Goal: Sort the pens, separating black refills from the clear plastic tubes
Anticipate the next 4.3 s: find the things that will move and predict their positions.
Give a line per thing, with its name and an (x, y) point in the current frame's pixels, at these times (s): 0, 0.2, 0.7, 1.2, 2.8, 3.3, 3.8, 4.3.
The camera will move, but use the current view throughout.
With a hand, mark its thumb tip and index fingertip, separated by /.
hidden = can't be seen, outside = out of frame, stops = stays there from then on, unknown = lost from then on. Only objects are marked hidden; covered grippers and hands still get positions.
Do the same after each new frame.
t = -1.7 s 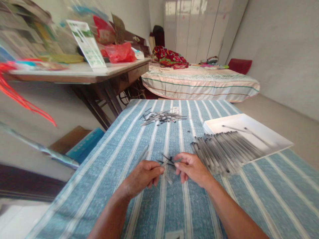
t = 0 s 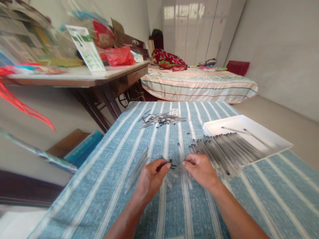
clear plastic pen tube: (184, 165) (173, 176) (175, 171) (173, 172) (170, 175) (146, 159) (154, 160) (121, 146)
black pen refill: hidden hidden hidden hidden hidden (181, 160) (176, 166) (176, 166)
left hand: (169, 165)/(169, 169) (174, 166)/(178, 171) (175, 176)/(170, 191) (172, 178)/(166, 193) (168, 181)/(162, 197) (150, 162)/(150, 168) (155, 155)/(156, 154) (133, 142)/(133, 144)
right hand: (184, 162)/(186, 169) (173, 173)/(174, 180) (181, 161)/(186, 174) (178, 165)/(178, 170) (177, 166)/(179, 174) (190, 155)/(191, 157) (156, 178)/(159, 190) (150, 186)/(155, 202)

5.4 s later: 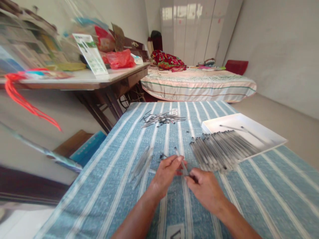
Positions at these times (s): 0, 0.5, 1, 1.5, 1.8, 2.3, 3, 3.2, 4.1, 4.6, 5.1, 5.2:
clear plastic pen tube: (182, 164) (157, 160) (154, 159) (160, 157) (169, 160) (170, 163) (170, 164) (170, 164) (171, 168) (171, 167) (150, 156) (149, 155)
black pen refill: hidden hidden hidden hidden hidden hidden hidden hidden hidden hidden (181, 149) (176, 154)
left hand: (180, 157)/(184, 162) (159, 150)/(161, 154) (154, 148)/(155, 151) (166, 154)/(164, 163) (171, 163)/(165, 173) (171, 167)/(164, 176) (172, 169)/(164, 177) (172, 168)/(164, 178) (173, 171)/(167, 183) (172, 171)/(165, 182) (151, 161)/(149, 168) (148, 160)/(148, 164)
right hand: (188, 177)/(192, 186) (160, 171)/(160, 182) (158, 175)/(160, 186) (173, 158)/(178, 166) (173, 151)/(179, 163) (176, 155)/(179, 165) (175, 159)/(177, 165) (175, 158)/(178, 166) (175, 161)/(178, 168) (176, 163)/(177, 166) (192, 147)/(193, 150) (188, 155)/(189, 158)

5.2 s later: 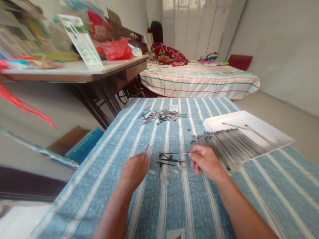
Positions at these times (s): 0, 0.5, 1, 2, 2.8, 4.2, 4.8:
black pen refill: (177, 153) (175, 161) hidden hidden hidden hidden hidden
clear plastic pen tube: hidden (198, 157) (173, 161) (176, 167) (175, 166) (175, 166) (146, 153)
left hand: (147, 159)/(147, 164) (147, 158)/(145, 161) (178, 165)/(177, 175) (173, 171)/(172, 175) (172, 171)/(170, 177) (171, 171)/(170, 178) (151, 152)/(150, 152)
right hand: (189, 155)/(191, 158) (202, 166)/(203, 169) (179, 167)/(185, 176) (185, 160)/(186, 166) (182, 158)/(185, 166) (183, 162)/(183, 166) (190, 153)/(194, 162)

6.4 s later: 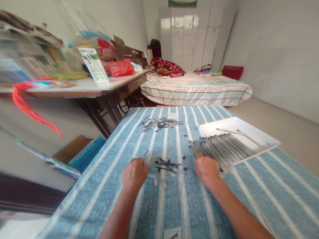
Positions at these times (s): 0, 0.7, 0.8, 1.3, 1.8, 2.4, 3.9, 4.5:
clear plastic pen tube: (195, 155) (175, 165) (167, 169) (152, 166) (140, 160) (168, 170) stops
left hand: (148, 165)/(144, 169) (170, 163)/(171, 166) (167, 161)/(169, 163) (154, 156)/(155, 158) (143, 154)/(143, 160) (169, 174)/(164, 184) (168, 175)/(164, 186) (168, 176)/(164, 188)
right hand: (197, 161)/(198, 162) (184, 173)/(183, 177) (175, 179)/(175, 185) (157, 177)/(156, 190) (163, 179)/(167, 177) (172, 164)/(176, 175) stops

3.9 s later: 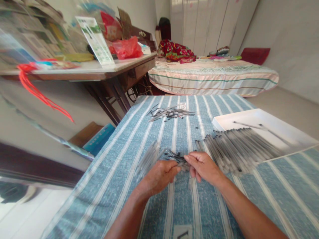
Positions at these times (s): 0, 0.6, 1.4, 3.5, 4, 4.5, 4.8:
clear plastic pen tube: hidden hidden hidden hidden (207, 156) (204, 167) (199, 163)
left hand: (179, 169)/(174, 180) (179, 170)/(174, 182) (176, 169)/(172, 179) (206, 152)/(202, 149) (208, 151)/(203, 147) (210, 159)/(212, 164) (197, 171)/(197, 178)
right hand: (185, 158)/(189, 167) (184, 158)/(187, 168) (184, 162)/(183, 161) unknown

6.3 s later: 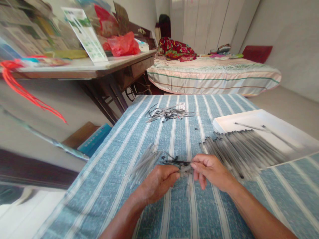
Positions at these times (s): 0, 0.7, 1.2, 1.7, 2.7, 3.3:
clear plastic pen tube: (182, 170) (184, 171) (182, 171) (170, 172) (170, 152) (132, 131)
left hand: (179, 175)/(176, 186) (180, 176)/(177, 188) (178, 175)/(176, 188) (174, 174)/(173, 186) (174, 147)/(172, 148) (141, 127)/(140, 131)
right hand: (190, 164)/(194, 172) (191, 164)/(194, 173) (192, 164)/(195, 170) (197, 161)/(199, 165) (171, 169)/(173, 178) (181, 180)/(183, 192)

